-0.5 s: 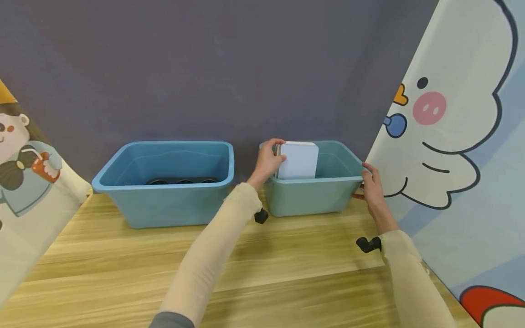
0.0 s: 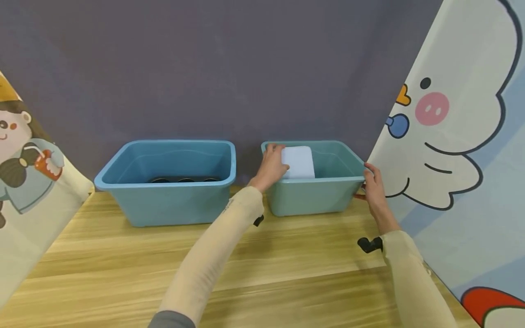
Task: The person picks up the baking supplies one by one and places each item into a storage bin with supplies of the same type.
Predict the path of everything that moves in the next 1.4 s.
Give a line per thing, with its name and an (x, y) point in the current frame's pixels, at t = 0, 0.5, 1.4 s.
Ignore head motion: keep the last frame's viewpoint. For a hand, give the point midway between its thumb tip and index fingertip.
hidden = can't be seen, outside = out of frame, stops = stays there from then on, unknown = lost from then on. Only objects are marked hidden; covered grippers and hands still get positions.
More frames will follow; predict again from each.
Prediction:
left hand: (290, 154) (290, 156) (280, 164)

